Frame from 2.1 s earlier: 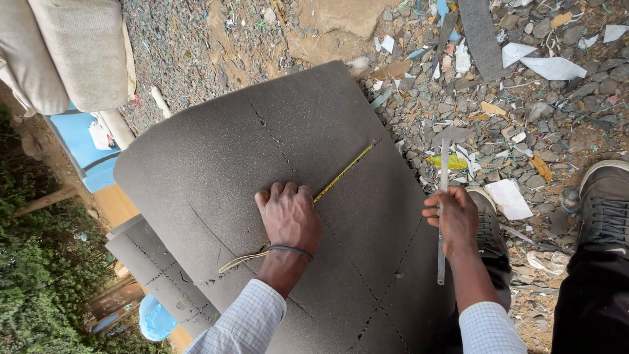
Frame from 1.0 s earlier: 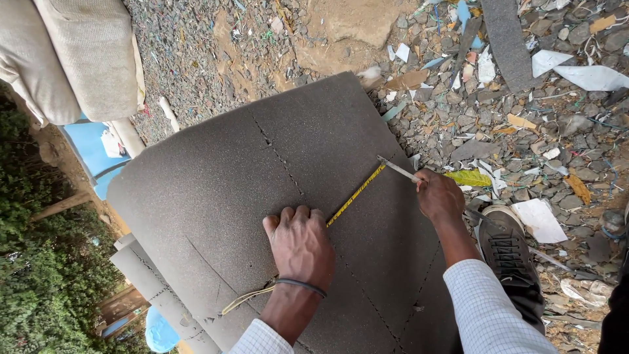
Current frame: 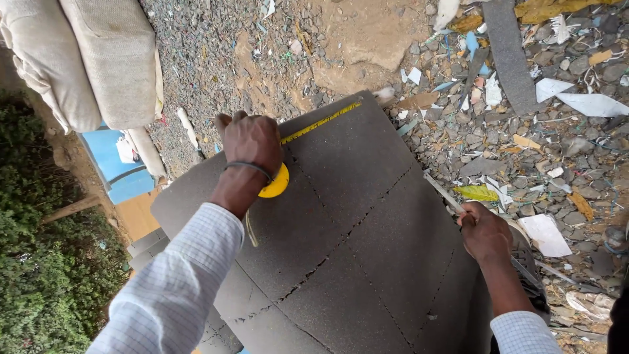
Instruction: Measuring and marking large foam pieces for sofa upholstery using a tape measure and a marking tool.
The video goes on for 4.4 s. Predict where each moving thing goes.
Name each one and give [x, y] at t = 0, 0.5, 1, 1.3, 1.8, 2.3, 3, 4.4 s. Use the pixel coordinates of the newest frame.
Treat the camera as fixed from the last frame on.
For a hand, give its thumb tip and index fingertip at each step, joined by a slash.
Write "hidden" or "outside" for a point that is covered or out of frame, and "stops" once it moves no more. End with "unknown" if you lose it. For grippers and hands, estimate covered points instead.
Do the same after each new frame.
yellow tape measure: [275, 181] [277, 178] [288, 178] [292, 182] [294, 182] [293, 187] [349, 298] [351, 292]
thin metal hacksaw blade: [476, 222] [463, 214] [452, 203] [421, 143] [412, 127] [544, 237] [551, 267] [456, 208]
left hand: [269, 141]/[272, 149] [271, 139]/[274, 141] [275, 141]/[277, 138] [280, 145]/[279, 140] [281, 144]/[281, 139] [288, 147]/[284, 143] [336, 248]/[342, 250] [336, 242]/[342, 248]
right hand: [468, 212]/[463, 206] [452, 203]/[447, 197] [441, 192]/[438, 186] [408, 137]/[405, 135] [397, 122]/[393, 122] [517, 218]/[506, 210] [529, 243]/[516, 237] [442, 204]/[437, 197]

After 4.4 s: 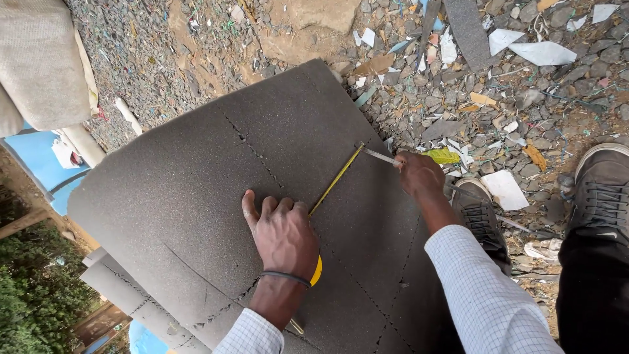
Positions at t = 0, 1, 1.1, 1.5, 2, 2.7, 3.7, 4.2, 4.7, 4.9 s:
yellow tape measure: [316, 270] outside [396, 331] [412, 338] [397, 312] [395, 308] outside outside outside outside
thin metal hacksaw blade: [417, 171] [620, 263] [620, 277] outside [539, 307] [502, 284] [477, 251] [553, 285] outside outside
left hand: [294, 220]/[302, 225] [359, 337]/[368, 341] [366, 347]/[376, 353] outside [383, 326]/[382, 333] [378, 326]/[381, 324] [381, 329]/[386, 331] [387, 329]/[388, 327] outside outside
right hand: [403, 169]/[398, 163] [578, 240]/[564, 232] [578, 249]/[562, 238] outside/[618, 263] [515, 292]/[507, 280] [491, 270]/[481, 259] [465, 247]/[455, 240] [533, 267]/[525, 259] outside outside

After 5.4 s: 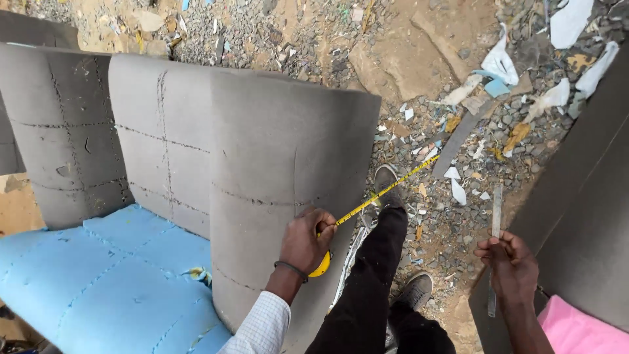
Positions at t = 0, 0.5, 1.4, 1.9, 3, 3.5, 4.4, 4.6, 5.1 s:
yellow tape measure: [320, 264] [278, 108] [279, 73] [271, 73] [254, 97] [258, 100] [263, 98] [261, 98] [272, 98]
thin metal hacksaw blade: [494, 250] [447, 77] [403, 74] [415, 48] [375, 68] [373, 70] [345, 82] [349, 77] [428, 53]
left hand: [331, 227]/[331, 229] [274, 67]/[274, 69] [271, 52]/[271, 51] [265, 49]/[267, 54] [250, 74]/[248, 84] [251, 77]/[252, 86] [249, 78]/[251, 84] [248, 78]/[251, 84] [267, 74]/[265, 83]
right hand: [491, 239]/[492, 231] [445, 69]/[447, 65] [391, 58]/[390, 67] [405, 45]/[404, 52] [366, 65]/[364, 72] [363, 68]/[361, 74] [329, 83]/[328, 85] [335, 79]/[332, 83] [407, 54]/[411, 63]

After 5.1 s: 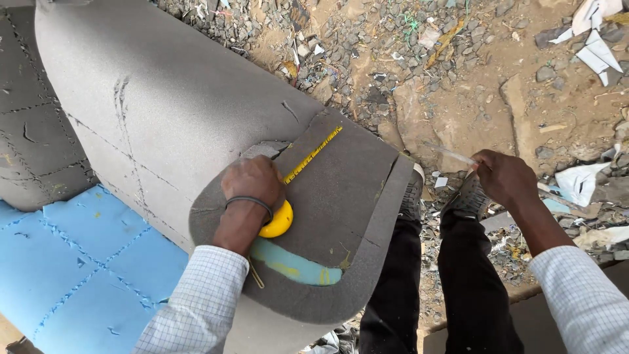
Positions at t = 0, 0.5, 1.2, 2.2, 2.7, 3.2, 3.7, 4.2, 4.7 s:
yellow tape measure: [277, 219] [359, 291] [370, 282] [373, 284] [373, 278] [299, 302] [278, 321] [274, 299] [367, 301]
thin metal hacksaw blade: [503, 174] [496, 195] [486, 198] [496, 183] [627, 269] outside [592, 232] [580, 225] [551, 243]
left hand: [276, 177]/[272, 181] [360, 246]/[358, 247] [367, 240]/[366, 241] [362, 237]/[362, 236] [375, 239]/[376, 241] [284, 243]/[284, 247] [233, 276]/[232, 275] [241, 254]/[240, 255] [349, 248]/[346, 251]
right hand: [474, 162]/[474, 168] [474, 184]/[470, 175] [472, 189]/[467, 182] [467, 185]/[451, 182] [582, 242]/[570, 242] outside [542, 217]/[533, 212] [524, 210]/[520, 200] [513, 216]/[505, 210]

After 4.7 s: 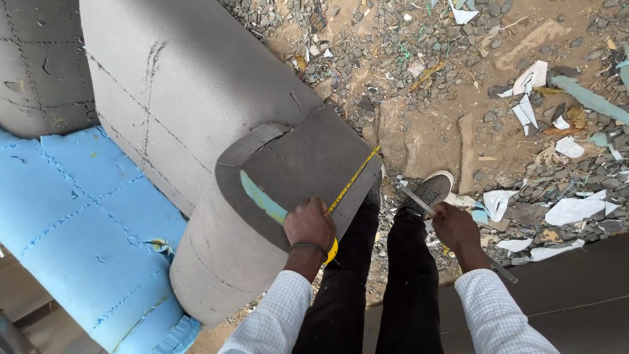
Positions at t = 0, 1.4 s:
yellow tape measure: [330, 250] [332, 236]
thin metal hacksaw blade: [457, 233] [435, 202]
right hand: [438, 211]/[436, 207] [421, 186]/[419, 182]

